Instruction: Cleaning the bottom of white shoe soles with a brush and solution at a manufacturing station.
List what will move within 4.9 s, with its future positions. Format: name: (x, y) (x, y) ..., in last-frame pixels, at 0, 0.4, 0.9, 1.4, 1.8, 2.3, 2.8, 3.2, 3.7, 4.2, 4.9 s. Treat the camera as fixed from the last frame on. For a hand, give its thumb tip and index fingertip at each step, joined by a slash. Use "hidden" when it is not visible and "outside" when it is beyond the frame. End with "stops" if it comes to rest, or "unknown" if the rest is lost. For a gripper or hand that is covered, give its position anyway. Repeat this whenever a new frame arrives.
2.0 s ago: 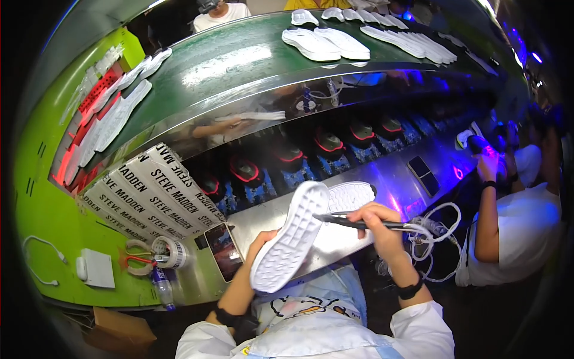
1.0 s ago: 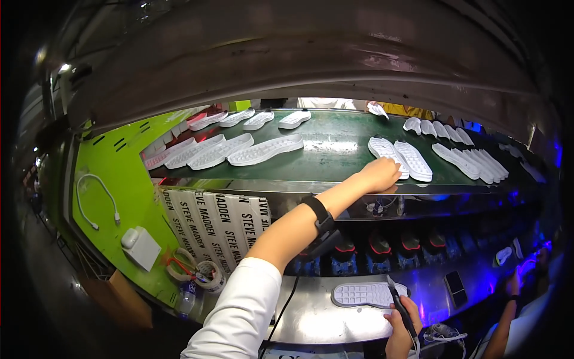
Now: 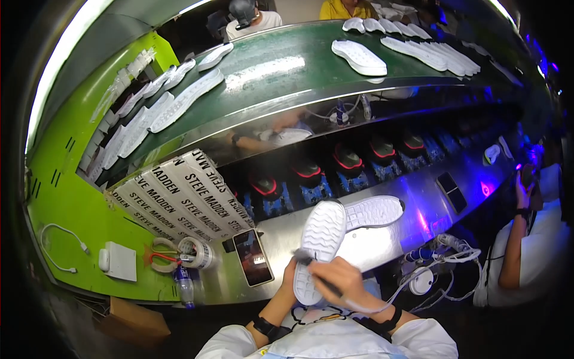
black brush with feed tube: (321, 278) (320, 280) (325, 281) (359, 256) (316, 282) (336, 285) (354, 287) (354, 276) (369, 256) (375, 222) (386, 248)
white shoe sole: (318, 250) (298, 227) (341, 254) (325, 234) (320, 227) (315, 217) (353, 238) (348, 247) (330, 249) (318, 241) (173, 103)
left hand: (296, 250)/(318, 245) (279, 234)/(308, 229) (339, 238)/(347, 245) (305, 223)/(333, 218) (300, 234)/(328, 216) (294, 217)/(329, 206) (336, 232)/(350, 240) (349, 235)/(352, 237) (334, 241)/(331, 251) (301, 239)/(328, 240) (291, 64)/(299, 55)
right hand: (324, 269)/(320, 259) (309, 285)/(302, 277) (324, 288)/(314, 280) (357, 267)/(352, 253) (315, 280)/(313, 271) (319, 294)/(315, 290) (342, 288)/(340, 285) (346, 278)/(342, 274) (363, 254)/(358, 258) (379, 215)/(370, 217) (397, 246)/(385, 250)

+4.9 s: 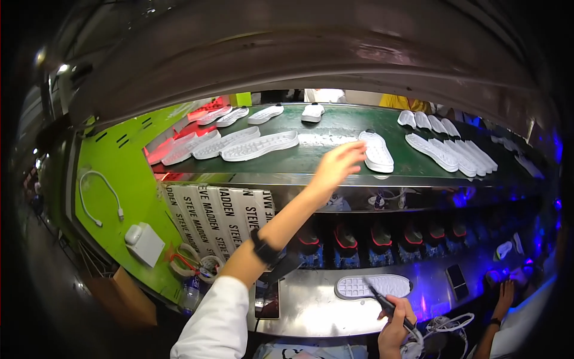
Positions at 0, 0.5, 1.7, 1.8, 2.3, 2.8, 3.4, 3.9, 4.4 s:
black brush with feed tube: (387, 306) (390, 306) (327, 334) (340, 326) (341, 336) (363, 306) (341, 336) (365, 334) (373, 334)
white shoe sole: (376, 152) (366, 152) (340, 277) (355, 284) (342, 318) (344, 294) (345, 279) (370, 291) (361, 309)
left hand: (357, 152)/(363, 145) (357, 148)/(355, 144) (319, 271)/(346, 278) (332, 272)/(353, 283) (358, 310)/(354, 320) (327, 290)/(355, 291) (331, 272)/(359, 275) (360, 281)/(375, 293) (371, 299)/(367, 307)
right hand: (397, 305)/(386, 308) (396, 295)/(393, 289) (322, 337)/(317, 326) (332, 332)/(330, 319) (342, 340)/(336, 332) (359, 309)/(361, 296) (331, 338)/(327, 333) (355, 335)/(351, 333) (365, 333)/(361, 334)

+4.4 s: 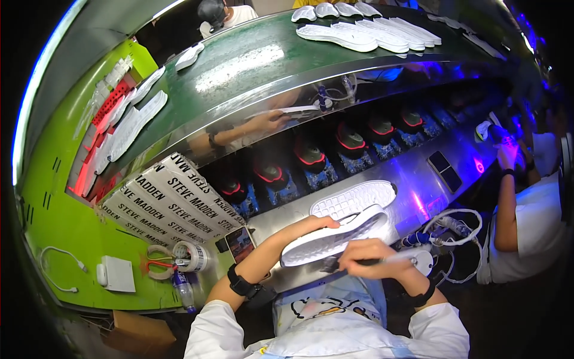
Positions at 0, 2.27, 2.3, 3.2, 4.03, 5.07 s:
black brush with feed tube: (357, 263) (346, 271) (346, 271) (349, 272) (381, 263) (382, 241)
white shoe sole: (334, 237) (327, 210) (326, 210) (336, 216) (142, 114) (127, 132)
white shoe sole: (337, 37) (337, 37) (337, 37) (337, 37) (337, 37) (231, 221)
left hand: (338, 224)/(341, 231) (299, 218)/(341, 211) (298, 218)/(341, 211) (303, 226)/(346, 215) (172, 136)/(186, 115) (228, 211)/(253, 180)
right hand: (347, 266)/(344, 267) (330, 267)/(324, 276) (330, 266)/(324, 274) (335, 264)/(330, 274) (398, 273)/(387, 262) (380, 257)/(380, 237)

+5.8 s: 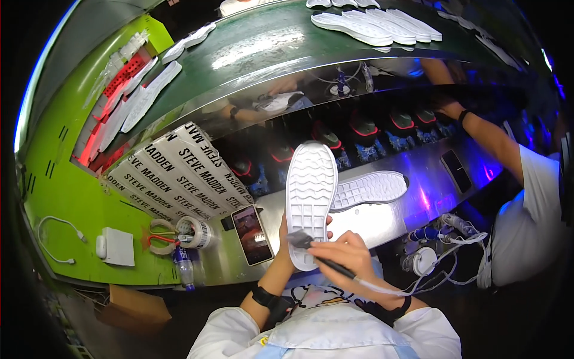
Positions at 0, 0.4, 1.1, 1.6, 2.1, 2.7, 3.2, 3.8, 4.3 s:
black brush with feed tube: (325, 258) (338, 265) (365, 226) (333, 267) (352, 254) (346, 261) (372, 245) (361, 260) (396, 217)
white shoe sole: (310, 203) (348, 239) (329, 214) (320, 201) (336, 195) (361, 227) (336, 230) (297, 173) (147, 97)
white shoe sole: (352, 29) (352, 29) (352, 29) (352, 29) (352, 29) (352, 29) (352, 29) (352, 29) (321, 29)
left hand: (284, 210)/(319, 206) (347, 221)/(351, 230) (304, 212)/(342, 205) (299, 197)/(334, 188) (307, 190)/(346, 190) (357, 217)/(364, 212) (343, 212)/(346, 221) (282, 164)/(318, 159) (324, 34)/(308, 43)
right hand: (320, 269)/(313, 257) (333, 276)/(323, 266) (353, 232)/(353, 218) (320, 271)/(316, 258) (333, 256)/(327, 255) (345, 264)/(341, 262) (371, 244)/(365, 247) (357, 261)/(352, 251) (393, 224)/(395, 206)

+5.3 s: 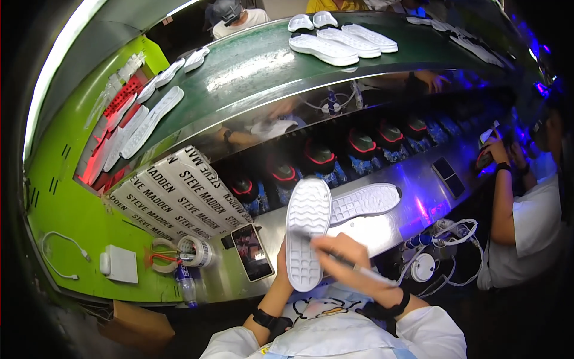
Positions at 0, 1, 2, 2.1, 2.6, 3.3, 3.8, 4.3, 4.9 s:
black brush with feed tube: (327, 252) (361, 241) (336, 256) (344, 260) (360, 265) (389, 225) (383, 225) (348, 247) (316, 266)
white shoe sole: (307, 233) (322, 228) (319, 201) (324, 206) (346, 232) (163, 114) (144, 125) stops
white shoe sole: (324, 49) (324, 49) (324, 49) (324, 49) (324, 49) (324, 49) (288, 53) (317, 243) (301, 213)
left hand: (281, 238)/(304, 230) (294, 213)/(324, 215) (297, 200)/(333, 196) (301, 203)/(336, 202) (342, 224)/(351, 223) (202, 124)/(223, 108) (279, 52)/(271, 56) (289, 251)/(318, 242) (283, 219)/(311, 216)
right hand: (321, 257)/(316, 249) (349, 255)/(342, 244) (325, 260)/(318, 262) (330, 262)/(323, 263) (347, 268)/(344, 266) (415, 223)/(391, 228) (380, 232)/(381, 219) (335, 252)/(331, 242) (311, 279)/(303, 269)

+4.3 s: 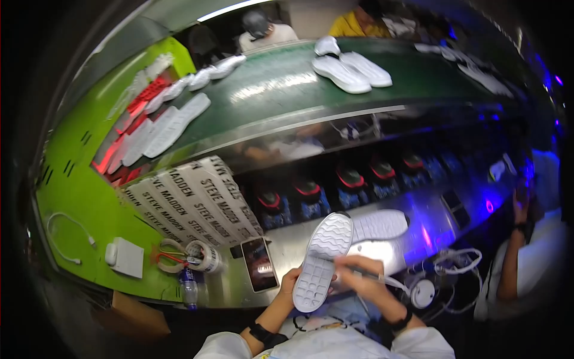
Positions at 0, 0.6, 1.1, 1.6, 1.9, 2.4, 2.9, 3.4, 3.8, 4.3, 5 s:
black brush with feed tube: (352, 267) (320, 283) (338, 292) (366, 240) (320, 276) (341, 281) (358, 284) (395, 270) (391, 260) (405, 248) (325, 293)
white shoe sole: (322, 261) (310, 232) (342, 273) (335, 237) (326, 227) (326, 225) (360, 247) (344, 250) (205, 112) (181, 116) (181, 116)
white shoe sole: (342, 74) (342, 74) (342, 74) (342, 74) (342, 74) (342, 74) (342, 74) (342, 74) (342, 74) (300, 72) (329, 257)
left hand: (294, 267)/(323, 260) (292, 236)/(319, 235) (343, 256)/(347, 265) (320, 238)/(347, 230) (313, 230)/(336, 213) (305, 222)/(343, 212) (344, 234)/(362, 241) (343, 238)/(357, 242) (236, 127)/(259, 116) (297, 74)/(290, 75) (301, 257)/(327, 254)
right hand: (339, 271)/(337, 261) (314, 294)/(308, 285) (341, 301)/(332, 296) (357, 244)/(358, 231) (319, 273)/(318, 261) (325, 282)/(319, 282) (344, 284)/(340, 283) (390, 269)/(386, 269) (406, 256)/(389, 260) (401, 254)/(405, 241) (328, 293)/(326, 282)

